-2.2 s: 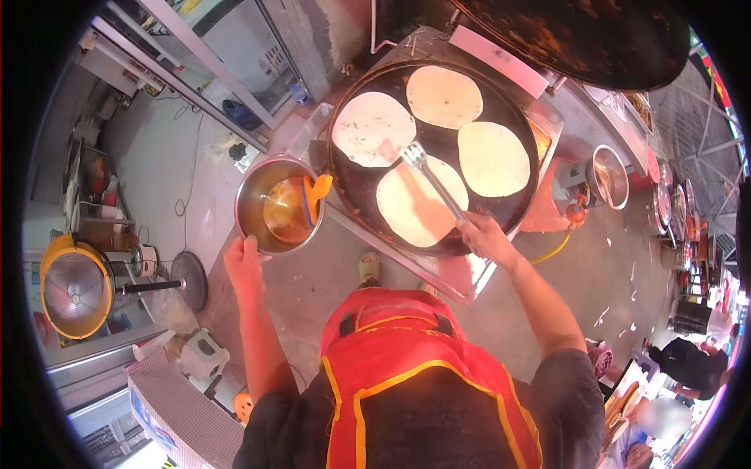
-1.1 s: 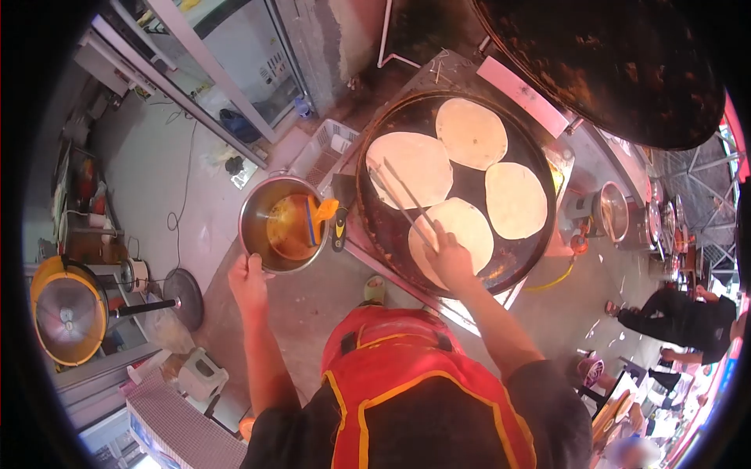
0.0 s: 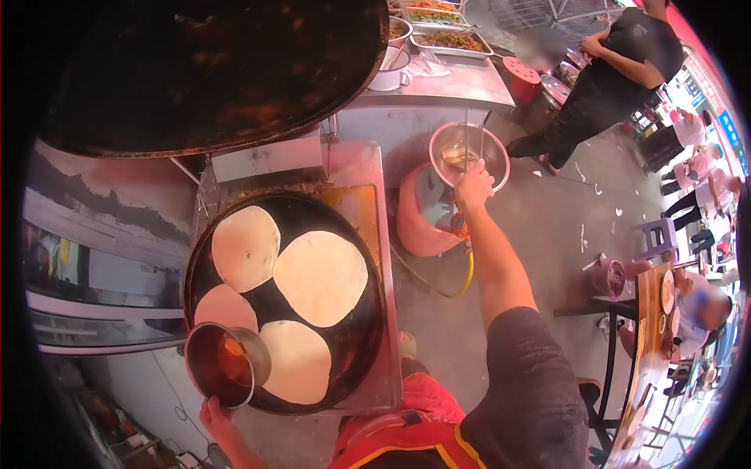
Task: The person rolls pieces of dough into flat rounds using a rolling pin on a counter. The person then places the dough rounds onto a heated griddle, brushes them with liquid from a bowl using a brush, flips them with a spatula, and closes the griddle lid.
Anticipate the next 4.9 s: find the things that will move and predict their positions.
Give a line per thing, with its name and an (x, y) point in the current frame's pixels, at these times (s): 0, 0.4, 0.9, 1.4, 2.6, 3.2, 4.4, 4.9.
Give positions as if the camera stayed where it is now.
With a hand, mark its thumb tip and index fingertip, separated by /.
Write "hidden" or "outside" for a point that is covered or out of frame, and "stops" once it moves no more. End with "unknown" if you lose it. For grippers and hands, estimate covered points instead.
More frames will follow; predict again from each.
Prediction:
metal oil pot: (223, 365) (247, 338) (248, 354) (242, 376) (190, 335) (177, 342) (161, 356) (152, 362)
orange-handled basting brush: (235, 349) (235, 349) (266, 418) (227, 402) (288, 325) (259, 259) (207, 306) (244, 297)
left hand: (209, 397)/(214, 395) (225, 366)/(231, 364) (218, 366)/(226, 368) (211, 381)/(215, 385) (172, 355)/(179, 357) (160, 358)/(166, 362) (147, 373)/(151, 378) (141, 377)/(147, 380)
right hand: (462, 176)/(484, 161) (351, 274)/(356, 225) (268, 425)/(251, 409) (226, 413)/(227, 403) (293, 324)/(288, 313) (262, 249)/(268, 251) (209, 321)/(203, 311) (234, 297)/(238, 295)

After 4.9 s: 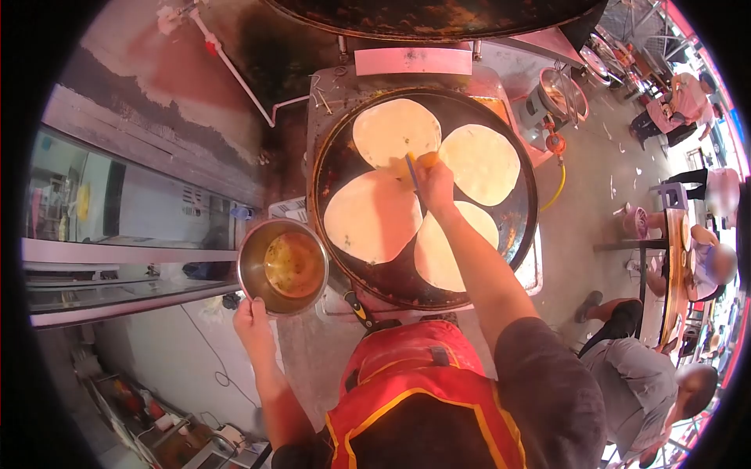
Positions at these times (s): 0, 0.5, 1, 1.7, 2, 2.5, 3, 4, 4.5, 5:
metal oil pot: (283, 266) (291, 260) (286, 252) (386, 226) (428, 219) (352, 220) (337, 239) hidden hidden (230, 381)
orange-handled basting brush: (419, 172) (423, 184) (440, 224) (533, 234) (450, 211) (483, 210) (507, 258) (241, 301) stops
round hinged griddle lid: (428, 14) (428, 14) (428, 14) (428, 14) (428, 14) hidden hidden hidden hidden (446, 164)
left hand: (257, 296)/(265, 300) (262, 291)/(269, 293) (260, 284)/(268, 288) (351, 246)/(344, 257) (393, 230)/(383, 240) (323, 242)/(324, 250) (303, 262)/(306, 271) unknown
right hand: (407, 173)/(407, 173) (413, 188)/(415, 184) (444, 220)/(444, 228) (527, 233)/(526, 230) (452, 219)/(454, 220) (484, 205)/(484, 211) (509, 257)/(509, 254) unknown

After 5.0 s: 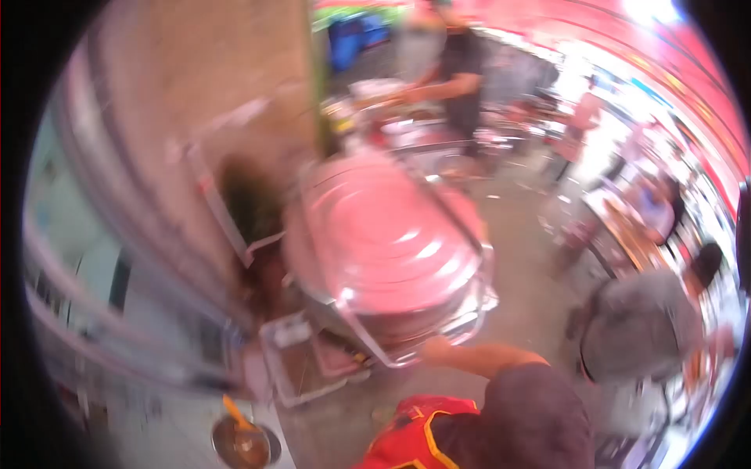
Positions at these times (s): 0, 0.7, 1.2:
metal oil pot: (243, 443) outside hidden
left hand: (250, 467)/(243, 467) outside unknown
right hand: (426, 361)/(425, 358) (227, 435)/(227, 431) (173, 446)/(177, 442)

